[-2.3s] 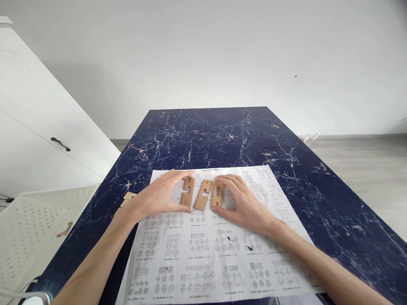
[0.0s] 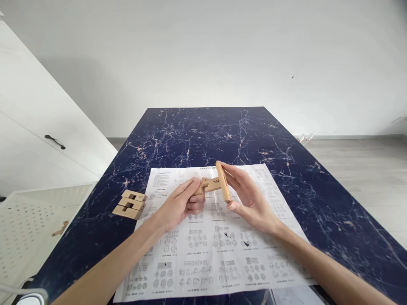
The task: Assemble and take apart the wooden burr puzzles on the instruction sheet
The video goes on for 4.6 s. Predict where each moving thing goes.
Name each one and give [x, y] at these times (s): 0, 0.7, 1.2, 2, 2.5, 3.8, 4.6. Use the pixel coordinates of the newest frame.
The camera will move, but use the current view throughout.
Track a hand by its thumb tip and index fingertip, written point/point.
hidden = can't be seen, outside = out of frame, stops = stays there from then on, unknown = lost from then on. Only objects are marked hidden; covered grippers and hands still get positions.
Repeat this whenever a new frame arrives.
notched wooden piece marked 3: [205, 186] [205, 186] [205, 186] [212, 192] [216, 193] [221, 201] [188, 169]
slotted wooden piece marked 2: [223, 181] [222, 188] [221, 188] [219, 193] [216, 196] [211, 203] [187, 172]
left hand: [202, 179]/[197, 195] [203, 178]/[193, 193] [202, 178]/[194, 193] [205, 182]/[199, 197] [209, 185]/[203, 199] [213, 189]/[220, 197] [186, 169]/[185, 185]
right hand: [226, 208]/[224, 166] [219, 211]/[222, 167] [218, 211]/[221, 169] [216, 219]/[218, 173] [213, 224]/[214, 175] [210, 234]/[208, 182] [210, 205]/[204, 195]

